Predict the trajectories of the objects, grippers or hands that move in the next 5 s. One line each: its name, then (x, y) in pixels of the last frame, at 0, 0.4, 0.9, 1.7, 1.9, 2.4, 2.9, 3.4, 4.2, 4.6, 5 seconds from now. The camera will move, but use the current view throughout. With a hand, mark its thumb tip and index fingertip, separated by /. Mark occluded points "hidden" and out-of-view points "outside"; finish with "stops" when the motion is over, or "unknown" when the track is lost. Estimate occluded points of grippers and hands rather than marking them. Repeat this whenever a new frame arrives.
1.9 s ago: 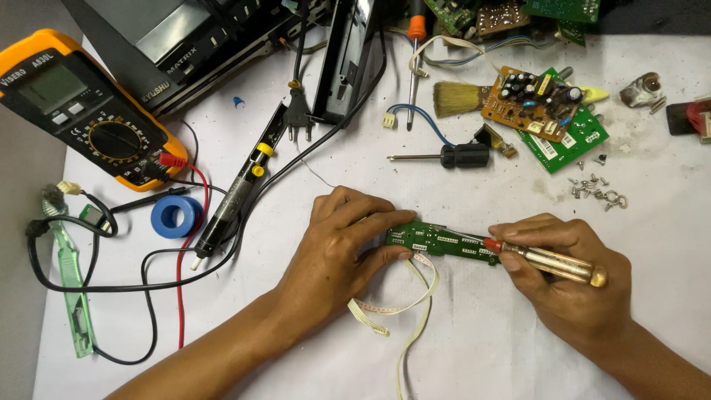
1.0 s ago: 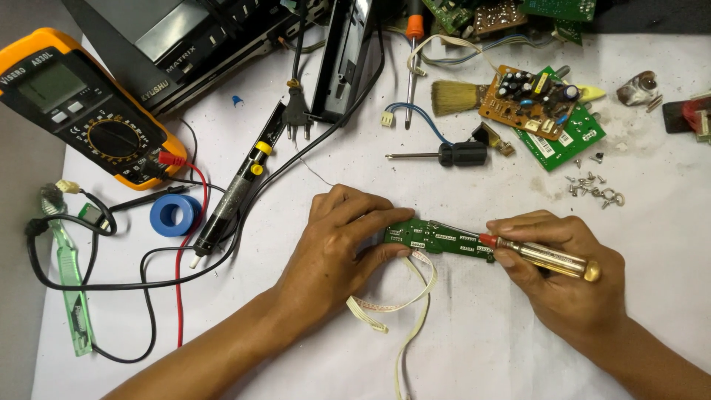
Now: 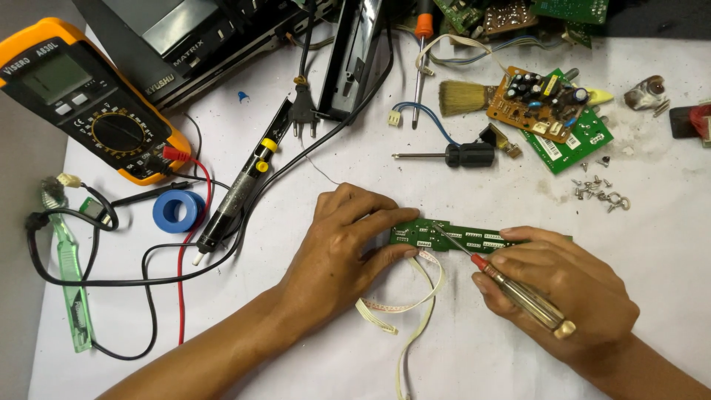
clear-handled screwdriver with red collar: (500, 279) (490, 280) (493, 285) (527, 275) (518, 267) (515, 265) (516, 265) (525, 247) (516, 252) (513, 262) (523, 261)
right hand: (475, 279)/(487, 273) (466, 274)/(491, 269) (470, 276)/(491, 273) (511, 280)/(526, 265) (500, 271)/(518, 253) (497, 272)/(513, 249) (499, 270)/(515, 251) (513, 256)/(520, 235) (503, 265)/(510, 243) (499, 269)/(511, 251) (509, 268)/(517, 248)

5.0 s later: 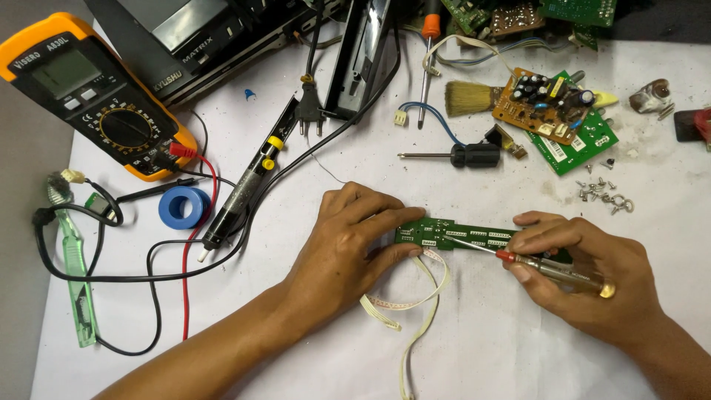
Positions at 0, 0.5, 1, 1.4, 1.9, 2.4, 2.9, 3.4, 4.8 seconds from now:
clear-handled screwdriver with red collar: (528, 262) (523, 262) (524, 262) (527, 256) (512, 250) (526, 247) (529, 253) (529, 255) (527, 259)
right hand: (513, 269)/(521, 249) (507, 271)/(515, 249) (508, 270)/(513, 250) (515, 267)/(519, 244) (506, 266)/(501, 243) (517, 260)/(517, 240) (518, 264)/(515, 243) (516, 266)/(520, 245) (515, 270)/(525, 248)

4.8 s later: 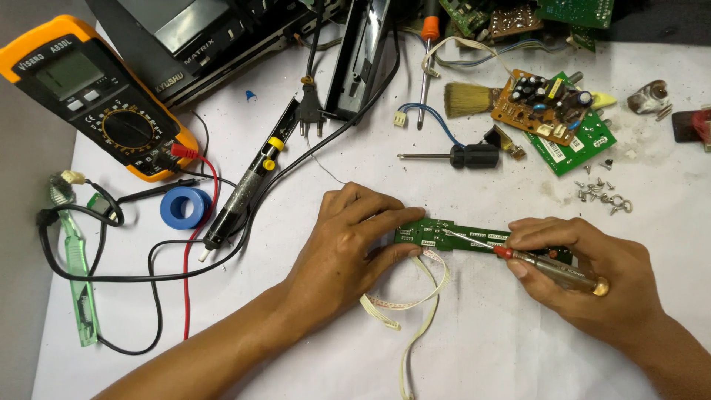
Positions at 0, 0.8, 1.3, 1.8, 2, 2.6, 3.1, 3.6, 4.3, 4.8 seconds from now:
long green circuit board with ribbon cables: (484, 240) (484, 240) (483, 240) (483, 239) (483, 239) (482, 238) (482, 238) (482, 236) (509, 264) (515, 277)
clear-handled screwdriver with red collar: (526, 259) (513, 276) (495, 293) (497, 293) (494, 298) (496, 296) (497, 295) (511, 295) (642, 235) (639, 239)
left hand: (421, 250)/(425, 212) (421, 250)/(425, 212) (420, 250)/(423, 212) (420, 249)/(424, 213) (420, 250)/(424, 211) (421, 251)/(422, 213) (420, 250)/(423, 211) (421, 250)/(423, 214) (429, 283)/(438, 233) (439, 297)/(446, 243)
right hand: (513, 269)/(523, 247) (495, 280)/(499, 264) (472, 295)/(482, 278) (473, 291)/(486, 281) (474, 294)/(483, 284) (472, 294)/(485, 282) (472, 292)/(485, 283) (489, 292)/(496, 277) (642, 261)/(633, 223) (653, 259)/(631, 228)

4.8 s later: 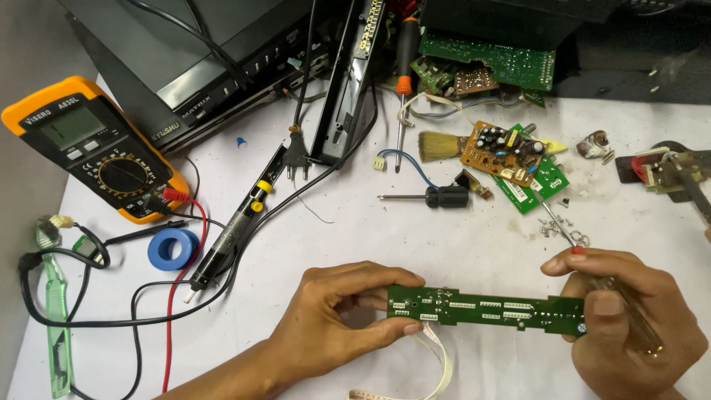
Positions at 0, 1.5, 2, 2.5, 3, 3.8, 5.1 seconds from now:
long green circuit board with ribbon cables: (487, 310) (449, 275) (452, 281) (455, 284) (466, 289) (470, 294) (471, 302)
clear-handled screwdriver with red collar: (592, 272) (542, 247) (541, 262) (568, 260) (487, 348) (538, 364) (560, 306)
left hand: (417, 332)/(422, 280) (410, 302)/(421, 269) (412, 303)/(428, 254) (412, 303)/(425, 265) (411, 300)/(428, 267) stops
right hand: (604, 291)/(586, 262) (531, 251)/(527, 235) (531, 272)/(529, 249) (555, 259)/(569, 238) (479, 354)/(479, 334) (511, 358)/(533, 351) (537, 307)/(533, 287)

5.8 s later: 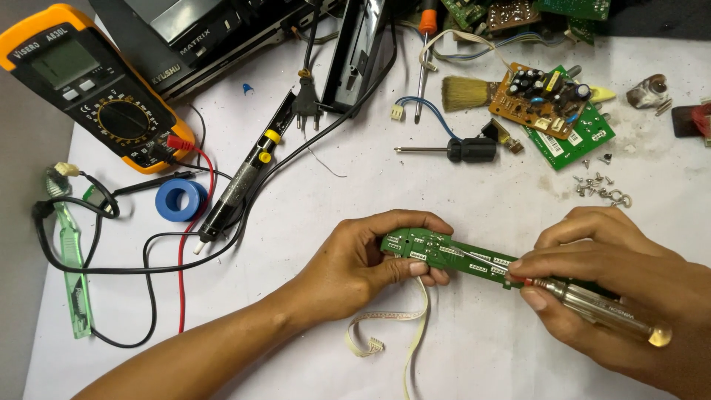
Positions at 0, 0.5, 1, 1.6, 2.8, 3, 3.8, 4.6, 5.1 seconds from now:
clear-handled screwdriver with red collar: (549, 287) (536, 289) (552, 298) (539, 291) (534, 289) (537, 292) (552, 284) (570, 278) (656, 266)
right hand: (525, 292)/(507, 264) (510, 290)/(500, 265) (524, 303)/(505, 277) (511, 296)/(500, 272) (507, 290)/(496, 272) (511, 290)/(499, 275) (523, 283)/(512, 262) (546, 280)/(537, 249) (606, 281)/(613, 247)

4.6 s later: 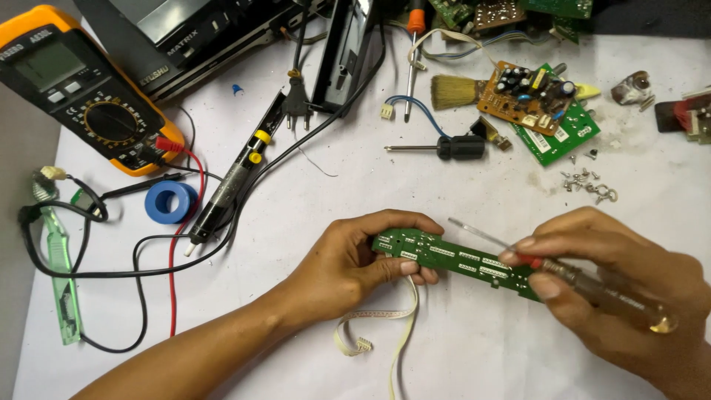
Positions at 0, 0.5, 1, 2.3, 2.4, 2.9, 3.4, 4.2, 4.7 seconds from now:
long green circuit board with ribbon cables: (481, 266) (480, 261) (429, 275) (427, 271) stops
clear-handled screwdriver with red collar: (557, 270) (639, 256) (540, 270) (552, 293) (553, 296) (545, 294) (545, 295) (548, 304) (546, 304)
left hand: (418, 262)/(440, 233) (417, 262)/(432, 226) (449, 298)/(445, 244) (439, 290)/(433, 247) stops
right hand: (534, 272)/(525, 243) (592, 272)/(599, 239) (504, 280)/(504, 266) (538, 296)/(526, 277) (535, 302)/(527, 278) (525, 298)/(516, 279) (525, 297)/(516, 281) (521, 303)/(517, 290) (519, 303)/(514, 287)

